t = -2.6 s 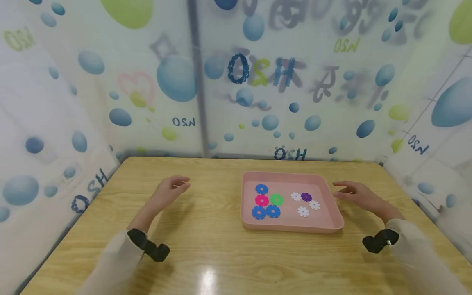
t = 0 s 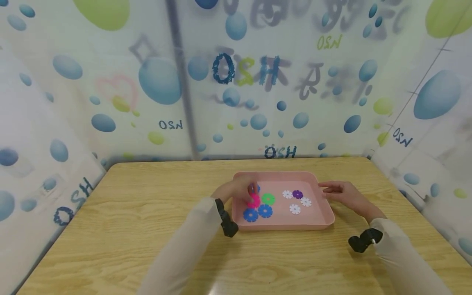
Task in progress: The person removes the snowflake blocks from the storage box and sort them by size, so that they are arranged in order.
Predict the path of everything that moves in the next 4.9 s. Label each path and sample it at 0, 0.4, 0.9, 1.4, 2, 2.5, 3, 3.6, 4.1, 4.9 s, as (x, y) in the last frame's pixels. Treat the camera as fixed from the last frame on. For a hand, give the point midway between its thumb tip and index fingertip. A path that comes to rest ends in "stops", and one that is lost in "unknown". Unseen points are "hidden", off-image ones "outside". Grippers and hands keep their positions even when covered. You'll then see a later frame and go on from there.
pink snowflake block: (254, 201) (252, 196) (222, 189) (218, 200) stops
left hand: (252, 198) (249, 193) (219, 186) (214, 196) (213, 198) (214, 195) (234, 184) (255, 196) (251, 213) (246, 213)

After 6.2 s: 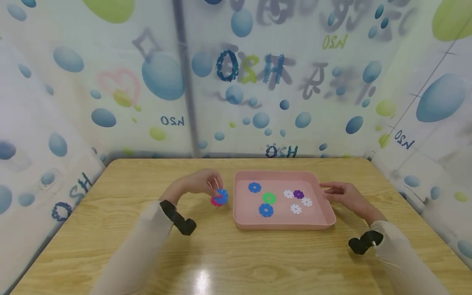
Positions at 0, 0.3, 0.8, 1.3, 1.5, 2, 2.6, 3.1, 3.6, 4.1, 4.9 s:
blue snowflake block: (221, 197) (206, 196) (202, 198) (202, 197) (203, 199) stops
left hand: (216, 193) (201, 193) (197, 195) (198, 194) (199, 196) (198, 196) (220, 188) (252, 188) (264, 190) (268, 196) (268, 198)

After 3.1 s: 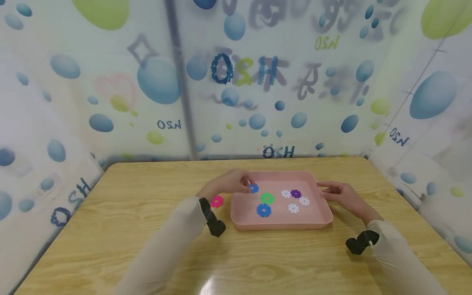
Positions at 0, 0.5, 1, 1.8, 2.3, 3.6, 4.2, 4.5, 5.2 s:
green snowflake block: (267, 198) (267, 198) (268, 198) (269, 198) (269, 197) (225, 185) (189, 200) (188, 202) (188, 204)
left hand: (249, 189) (261, 190) (265, 196) (265, 198) (266, 197) (222, 183) (185, 196) (184, 198) (185, 201)

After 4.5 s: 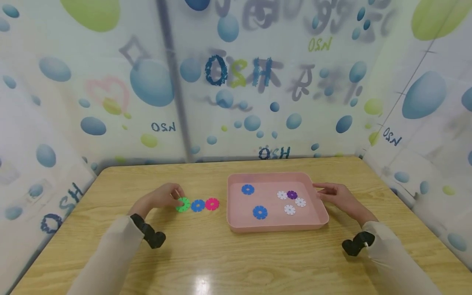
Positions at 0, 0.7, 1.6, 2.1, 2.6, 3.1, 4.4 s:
left hand: (180, 201) (180, 204) (220, 188) (245, 189) (257, 198) (257, 208) (256, 211)

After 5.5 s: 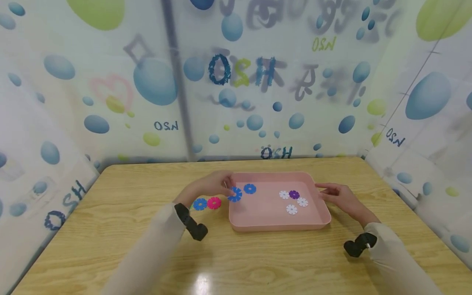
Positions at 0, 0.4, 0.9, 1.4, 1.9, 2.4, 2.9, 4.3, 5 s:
blue snowflake block: (235, 194) (203, 194) (173, 203) (169, 207) stops
left hand: (230, 191) (197, 192) (169, 199) (165, 204) (166, 205) (176, 193) (217, 184) (248, 189) (250, 192)

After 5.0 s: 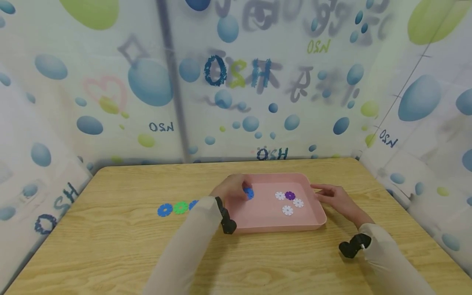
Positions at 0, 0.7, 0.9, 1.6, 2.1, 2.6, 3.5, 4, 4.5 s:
blue snowflake block: (249, 193) (248, 193) (244, 189) (206, 185) (164, 193) (146, 209) stops
left hand: (246, 193) (246, 188) (243, 185) (203, 181) (161, 190) (145, 206) (145, 209) (163, 196) (217, 187)

